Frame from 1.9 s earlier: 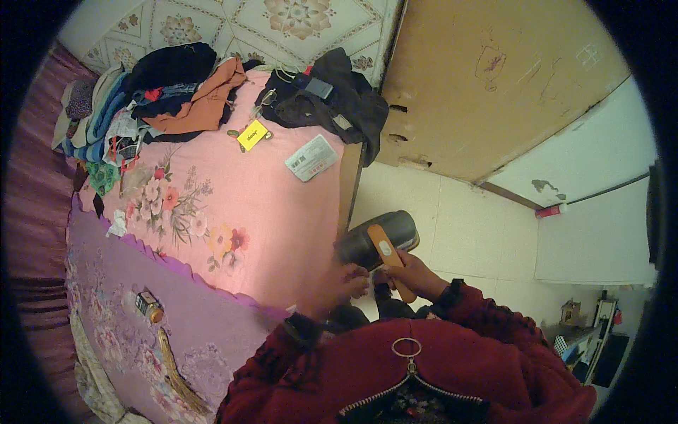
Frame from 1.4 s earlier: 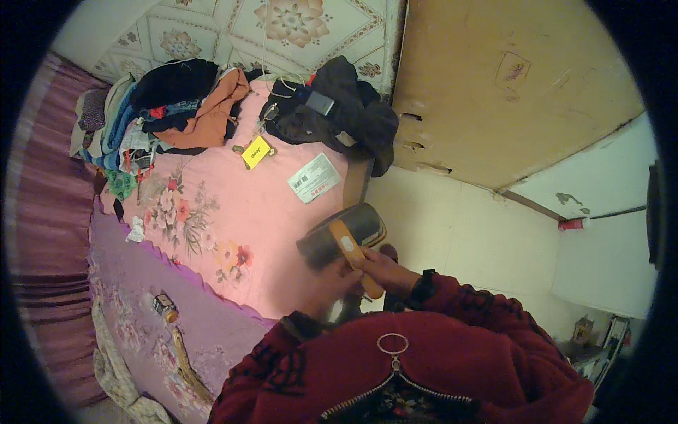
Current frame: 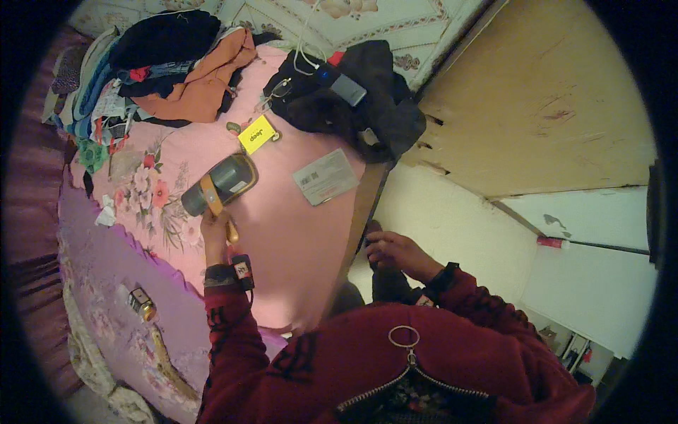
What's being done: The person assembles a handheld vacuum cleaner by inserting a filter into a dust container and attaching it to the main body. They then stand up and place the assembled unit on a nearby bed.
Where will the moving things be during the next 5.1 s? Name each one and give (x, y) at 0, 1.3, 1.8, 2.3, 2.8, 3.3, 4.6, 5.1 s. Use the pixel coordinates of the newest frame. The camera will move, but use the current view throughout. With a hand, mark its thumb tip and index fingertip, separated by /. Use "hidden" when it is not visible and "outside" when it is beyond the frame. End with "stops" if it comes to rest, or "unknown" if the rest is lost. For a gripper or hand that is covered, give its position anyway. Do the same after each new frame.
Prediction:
small metal wristwatch: (275, 137) (270, 137) (280, 146) (371, 234) (372, 236) (454, 237) hidden hidden
left hand: (221, 208)/(219, 207) (265, 139)/(259, 136) (290, 149)/(286, 149) (379, 245)/(377, 232) (383, 248)/(382, 224) (350, 231)/(356, 224) (367, 244)/(373, 236) (365, 243)/(370, 235)
right hand: (378, 243)/(368, 240) (407, 247)/(398, 244) (407, 246)/(398, 243) (381, 242)/(374, 234) (376, 236)/(371, 229) (437, 258)/(430, 233) (548, 422)/(520, 421) outside

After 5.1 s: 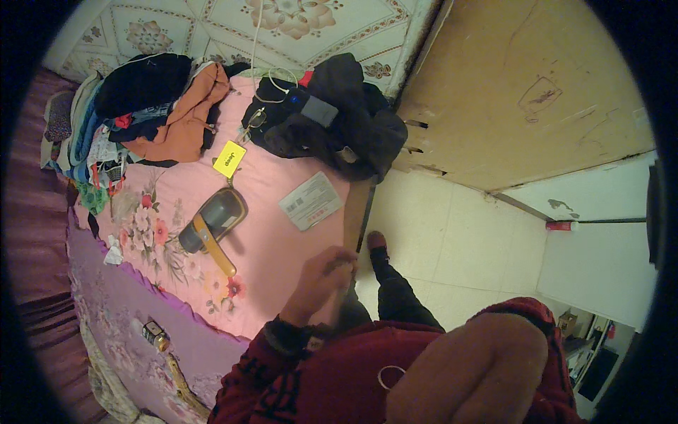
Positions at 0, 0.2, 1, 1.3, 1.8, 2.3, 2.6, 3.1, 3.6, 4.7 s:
small metal wristwatch: hidden hidden (341, 246) (337, 246) (398, 231) (446, 218) (468, 228) (486, 252) (492, 262) (490, 264)
tan wooden door: (517, 103) (517, 103) (517, 103) (517, 103) (517, 103) (517, 103) (517, 103) (545, 85) (547, 95) (594, 104)
left hand: (350, 267)/(355, 258) (348, 267)/(354, 258) (323, 243)/(339, 239) (318, 240)/(335, 228) (378, 258)/(383, 231) (447, 232)/(452, 200) (425, 118)/(423, 101) (426, 55)/(420, 36) (425, 65)/(418, 46) (439, 215)/(432, 187)
right hand: outside outside (345, 245)/(346, 229) (346, 247)/(346, 238) (373, 240)/(366, 233) (451, 205)/(438, 206) (475, 213)/(466, 213) (492, 241)/(486, 239) (498, 246)/(492, 245) (496, 252)/(486, 252)

